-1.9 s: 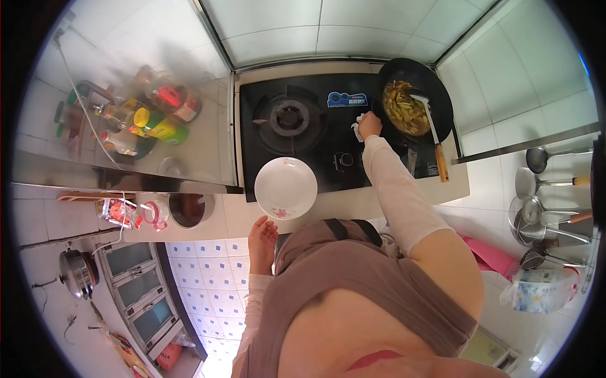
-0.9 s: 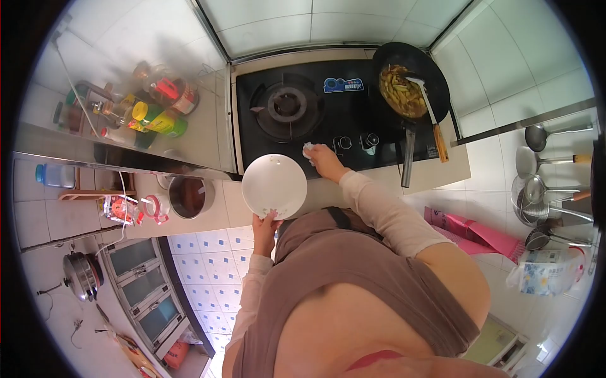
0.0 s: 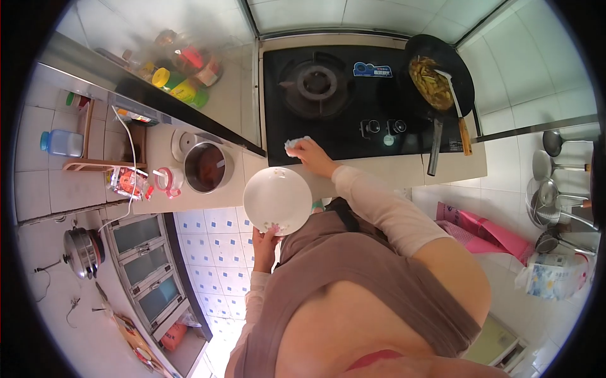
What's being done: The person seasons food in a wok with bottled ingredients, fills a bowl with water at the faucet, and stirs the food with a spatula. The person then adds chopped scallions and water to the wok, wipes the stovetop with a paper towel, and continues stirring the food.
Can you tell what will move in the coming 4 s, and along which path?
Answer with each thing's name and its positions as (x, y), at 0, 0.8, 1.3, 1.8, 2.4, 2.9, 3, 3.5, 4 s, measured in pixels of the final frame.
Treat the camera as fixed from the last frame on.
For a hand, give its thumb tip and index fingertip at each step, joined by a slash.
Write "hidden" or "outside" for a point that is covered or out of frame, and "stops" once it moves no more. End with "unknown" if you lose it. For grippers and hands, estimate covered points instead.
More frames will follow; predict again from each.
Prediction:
white bowl with pink flowers: (277, 200) (285, 185) (305, 157) (302, 151) stops
crumpled white paper towel: (294, 146) (316, 150) (409, 149) (452, 147) (448, 161) (390, 216) (378, 225) (345, 283) (340, 281)
left hand: (274, 227)/(267, 217) (280, 212)/(273, 202) (301, 183)/(295, 172) (304, 194)/(302, 192) (414, 204)/(411, 197) (397, 231)/(398, 215) (385, 244)/(387, 229) (347, 283)/(343, 280) (336, 285)/(334, 286)
right hand: (303, 156)/(289, 149) (313, 167)/(306, 155) (405, 162)/(404, 149) (450, 158)/(451, 146) (454, 164)/(448, 158) (389, 217)/(382, 215) (374, 228)/(368, 226) (352, 285)/(344, 281) (347, 284)/(333, 275)

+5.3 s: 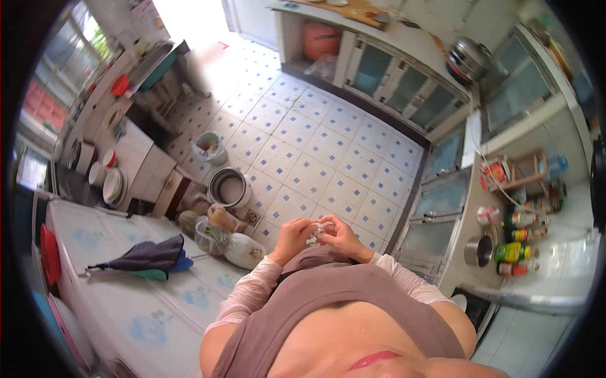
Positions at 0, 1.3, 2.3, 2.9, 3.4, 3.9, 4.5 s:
crumpled white paper towel: (317, 232) (204, 114) hidden hidden hidden hidden hidden
left hand: (314, 227)/(317, 222) (205, 114)/(203, 116) (234, 108)/(237, 110) (278, 90)/(281, 94) (328, 126)/(329, 129) (350, 181)/(352, 184) (396, 212)/(393, 222)
right hand: (322, 233)/(317, 224) (298, 80)/(297, 83) (276, 84)/(277, 86) (315, 130)/(314, 133) (297, 240)/(297, 241) (270, 210)/(269, 211) (323, 252)/(324, 252)

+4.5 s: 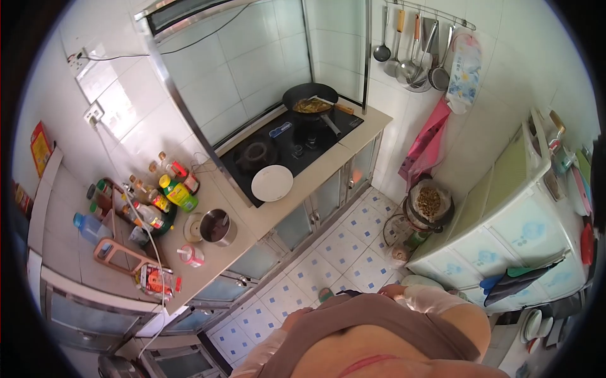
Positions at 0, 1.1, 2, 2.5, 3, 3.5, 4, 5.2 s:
metal spatula with wooden handle: (331, 104) (331, 104) (329, 102) (337, 94) (326, 99) (346, 90) (335, 80) (325, 86)
left hand: (312, 320)/(315, 311) (350, 226)/(345, 211) (338, 195)/(332, 183) (349, 181)/(340, 170) (321, 137)/(319, 141) (331, 122)/(335, 124) stops
right hand: (381, 297)/(378, 296) (412, 201)/(397, 189) (342, 108)/(340, 97) (355, 92)/(350, 86) (344, 98)/(338, 92) (360, 79)/(351, 78) (344, 66)/(346, 67) (337, 70)/(331, 74)

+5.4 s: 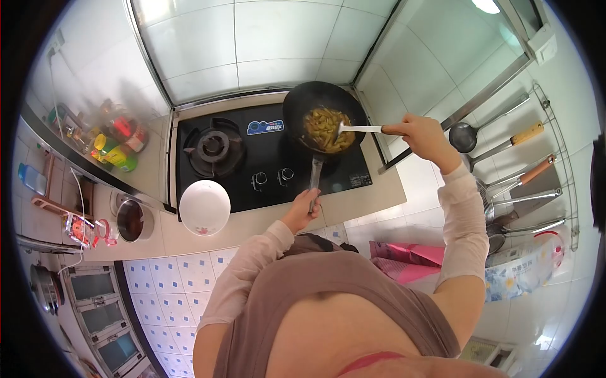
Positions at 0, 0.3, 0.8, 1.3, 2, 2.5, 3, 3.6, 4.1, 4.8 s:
metal spatula with wooden handle: (371, 129) (365, 133) (345, 126) (336, 119) (356, 116) (382, 130) (374, 115) (351, 104) (343, 118) (382, 145)
left hand: (316, 189)/(318, 193) (316, 189)/(318, 193) (314, 189)/(317, 192) (313, 189)/(318, 193) (312, 188)/(317, 191) (305, 186)/(312, 190) stops
right hand: (404, 132)/(390, 132) (389, 142)/(381, 137) (374, 138)/(372, 130) (363, 135)/(363, 127) (376, 142)/(372, 128) (405, 146)/(398, 136) (399, 127)/(387, 123) (375, 122)/(365, 112) (360, 146)/(359, 132) (410, 157)/(399, 148)

